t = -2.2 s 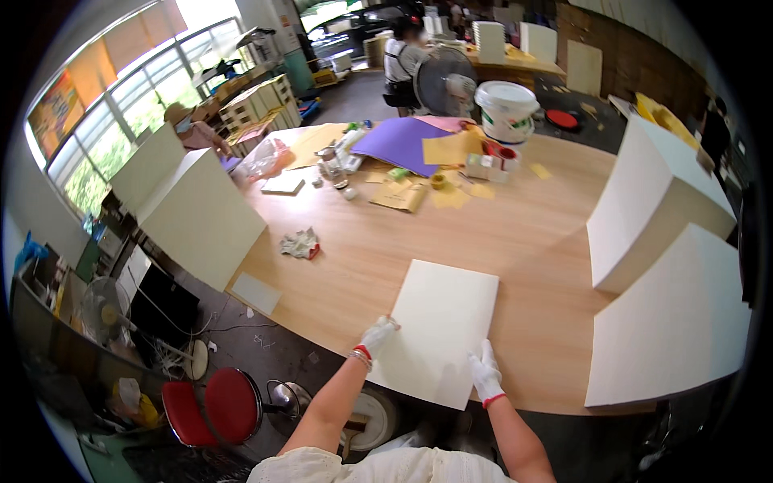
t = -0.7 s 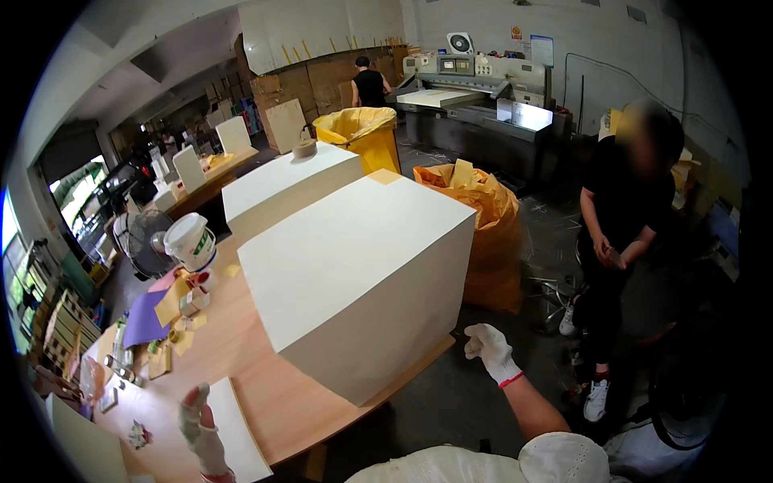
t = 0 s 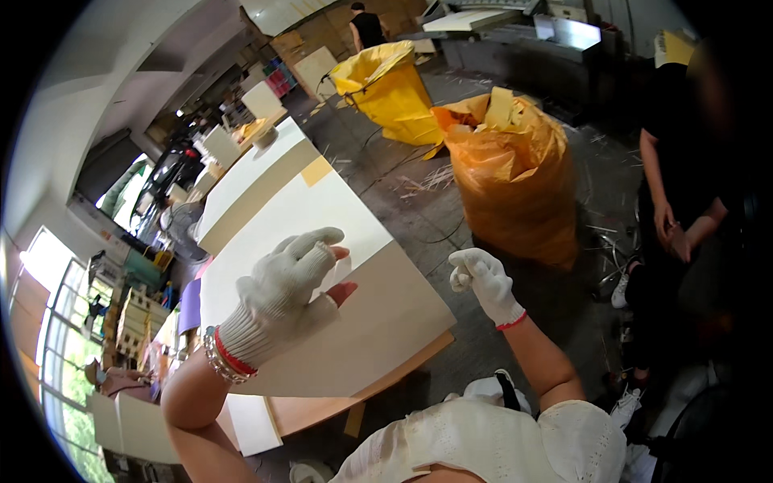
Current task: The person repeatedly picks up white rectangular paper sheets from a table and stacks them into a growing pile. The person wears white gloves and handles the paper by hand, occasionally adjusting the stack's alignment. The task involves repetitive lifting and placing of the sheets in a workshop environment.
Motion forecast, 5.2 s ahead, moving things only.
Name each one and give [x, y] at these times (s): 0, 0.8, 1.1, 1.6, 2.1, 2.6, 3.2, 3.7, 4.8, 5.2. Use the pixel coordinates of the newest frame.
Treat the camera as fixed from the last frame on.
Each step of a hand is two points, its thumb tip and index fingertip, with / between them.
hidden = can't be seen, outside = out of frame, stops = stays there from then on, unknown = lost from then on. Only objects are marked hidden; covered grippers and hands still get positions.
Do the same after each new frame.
batch of white paper sheets: [296, 235] [272, 272] [273, 270] [273, 269] [273, 269] [277, 272] [241, 235] [150, 298] [210, 386] [259, 401]
yellow paper slip: [316, 170] [316, 170] [313, 174] [309, 177] [305, 181] [304, 177] hidden hidden hidden [237, 343]
left hand: [334, 290]/[332, 261] [344, 201]/[299, 220] [334, 199]/[310, 222] [338, 199]/[309, 220] [336, 197]/[308, 218] [324, 177]/[298, 207] [229, 233]/[225, 224] [79, 320]/[80, 306] [196, 371]/[175, 369] [231, 415]/[229, 413]
right hand: [471, 256]/[453, 262] [438, 283]/[425, 291] [438, 282]/[426, 288] [438, 283]/[426, 290] [438, 282]/[427, 289] [353, 236]/[332, 233] [341, 229]/[323, 217] [245, 391]/[227, 376] [265, 415]/[260, 401] [265, 421]/[276, 411]

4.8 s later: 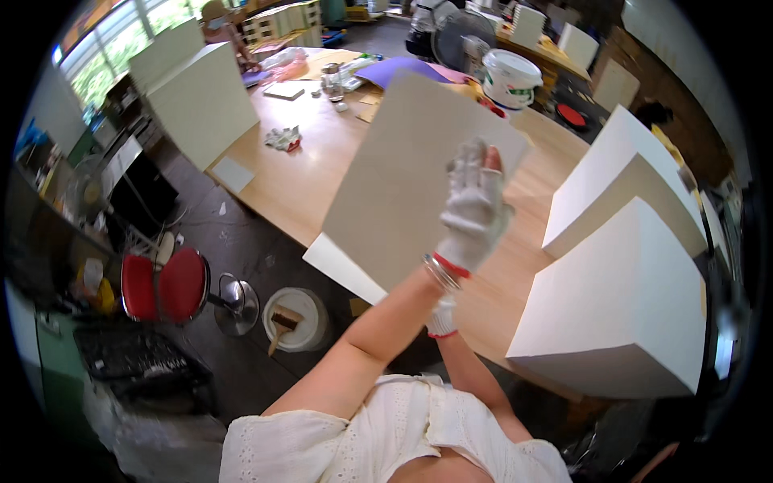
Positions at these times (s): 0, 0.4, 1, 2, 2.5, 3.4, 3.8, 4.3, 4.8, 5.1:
batch of white paper sheets: [405, 181] [373, 225] [378, 232] [379, 232] [378, 232] [380, 235] [403, 249] [407, 249] [407, 251] [407, 242]
left hand: [497, 191]/[486, 150] [329, 201]/[324, 194] [343, 206]/[340, 202] [304, 263]/[309, 251] [308, 267]/[308, 258] [314, 275]/[316, 275] [338, 291]/[338, 291] [342, 284]/[342, 282] [339, 286]/[340, 283] [292, 259]/[286, 253]
right hand: [417, 279]/[428, 261] [376, 263]/[391, 263] [385, 269]/[412, 270] [374, 312]/[386, 286] [375, 313]/[385, 290] [386, 311]/[388, 310] [410, 329]/[413, 328] [413, 331]/[415, 329] [419, 336]/[420, 334] [468, 318]/[472, 313]

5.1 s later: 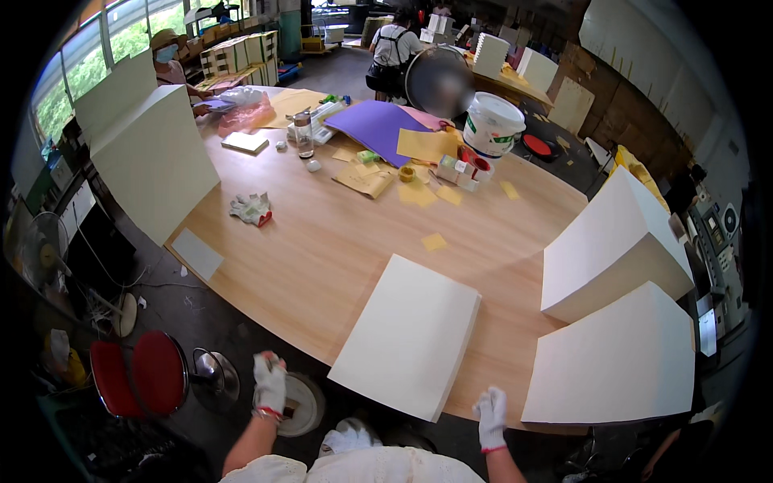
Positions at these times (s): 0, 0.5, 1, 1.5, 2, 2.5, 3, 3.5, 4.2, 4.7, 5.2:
notebook with tan cover: [364, 179] [364, 179] [362, 178] [355, 185] [334, 239] [334, 246] [334, 246] [334, 246] [334, 246] [345, 200] [353, 197]
black and white pen: hidden hidden hidden hidden [321, 223] [313, 219] [251, 168] [243, 159] [243, 159] hidden hidden
left hand: [284, 361]/[275, 354] [346, 214]/[348, 213] [369, 194]/[371, 196] [353, 196]/[353, 198] [335, 258]/[339, 251] [307, 232]/[300, 232] [256, 173]/[256, 178] [248, 172]/[243, 177] [310, 268]/[325, 247] [335, 224]/[343, 214] [303, 256]/[305, 253]
right hand: [482, 395]/[484, 389] [400, 269]/[402, 267] [418, 274]/[420, 271] [418, 277]/[420, 273] [419, 269]/[421, 267] [406, 261]/[408, 258] [411, 268]/[413, 264] [412, 269]/[414, 263] [405, 265]/[407, 260] [400, 261]/[402, 257] [428, 281]/[423, 279]

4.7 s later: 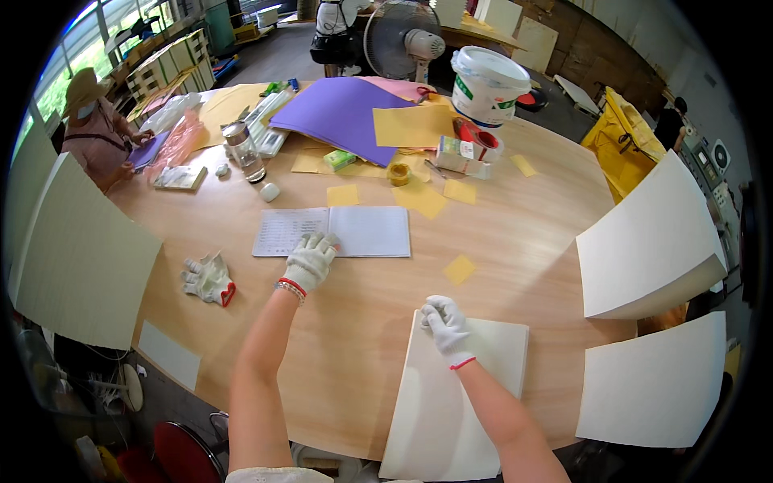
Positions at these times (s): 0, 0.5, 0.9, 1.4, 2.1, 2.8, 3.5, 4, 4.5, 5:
notebook with tan cover: [331, 232] [400, 259] stops
left hand: [326, 267]/[333, 250] [300, 338]/[301, 335] [529, 432]/[541, 427] unknown
right hand: [427, 309]/[428, 300] [481, 350]/[471, 346] [594, 464]/[584, 462] [660, 443]/[658, 440] [682, 410]/[681, 408] [675, 420]/[672, 421] [672, 417]/[666, 421] [669, 419]/[662, 423] unknown

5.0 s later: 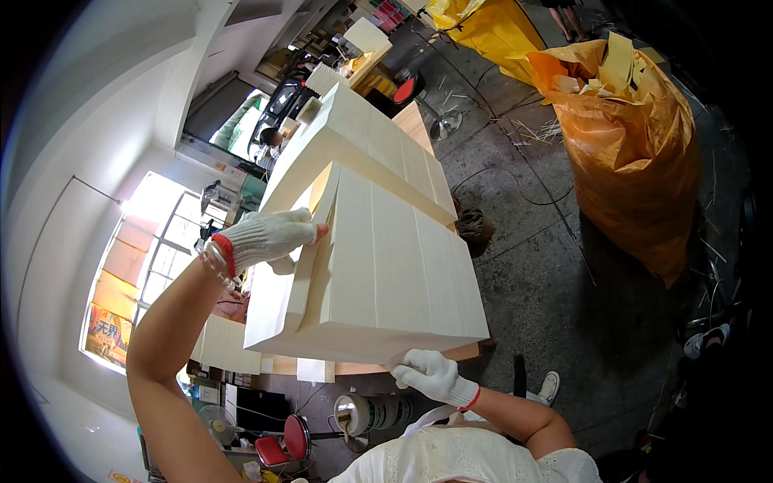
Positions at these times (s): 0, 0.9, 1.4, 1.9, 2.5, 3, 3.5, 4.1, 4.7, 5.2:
batch of white paper sheets: [287, 270] [284, 263] [279, 255] [239, 251] [218, 269] [215, 310] [283, 335] [330, 342] [317, 341] [317, 342]
yellow paper slip: [319, 187] [301, 193] [289, 196] hidden hidden hidden hidden [305, 329] stops
left hand: [325, 227]/[300, 243] [309, 225]/[295, 238] [283, 283]/[288, 247] [200, 256]/[189, 249] [160, 295]/[161, 281] [176, 321]/[175, 314] [274, 322]/[259, 313] [310, 338]/[312, 336] [303, 367]/[303, 359] [309, 378]/[306, 372]
right hand: [397, 371]/[393, 372] [398, 376]/[394, 370] [323, 274]/[313, 261] [306, 272]/[304, 252] [270, 354]/[257, 338] [253, 359]/[239, 333] [314, 353]/[316, 343] [333, 360]/[348, 346] [335, 384]/[335, 358] [341, 383]/[334, 363]

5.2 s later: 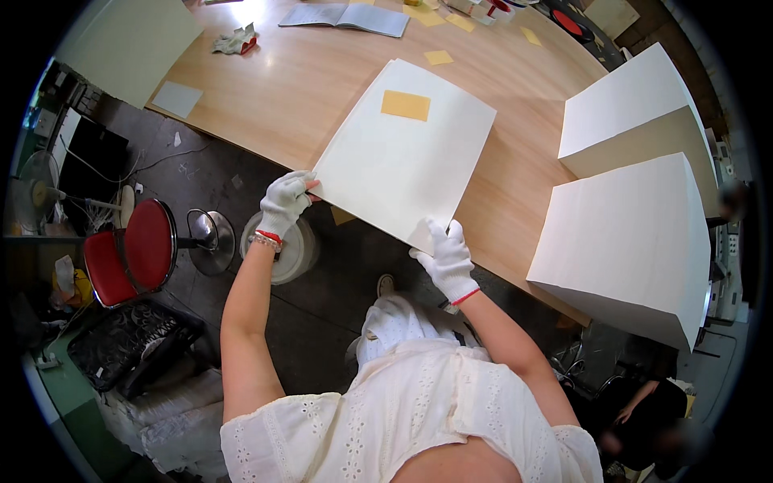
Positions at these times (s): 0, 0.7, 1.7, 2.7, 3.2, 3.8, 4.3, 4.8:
batch of white paper sheets: [405, 151] [434, 152] [580, 302] stops
batch of white paper sheets: [691, 248] [691, 248] [691, 248] [691, 248] [691, 248] [690, 251] [692, 256] [690, 266]
yellow paper slip: [406, 105] [406, 105] [456, 69] hidden hidden hidden hidden hidden
left hand: [309, 191]/[316, 179] [298, 190]/[303, 179] [452, 85]/[432, 64] [714, 298]/[711, 283] [695, 287]/[701, 280] [701, 275]/[696, 265] [703, 274]/[698, 274] [698, 285]/[695, 279]
right hand: [416, 255]/[431, 219] [408, 256]/[425, 221] [504, 361]/[512, 348] [600, 321]/[599, 310] [608, 326]/[599, 312] stops

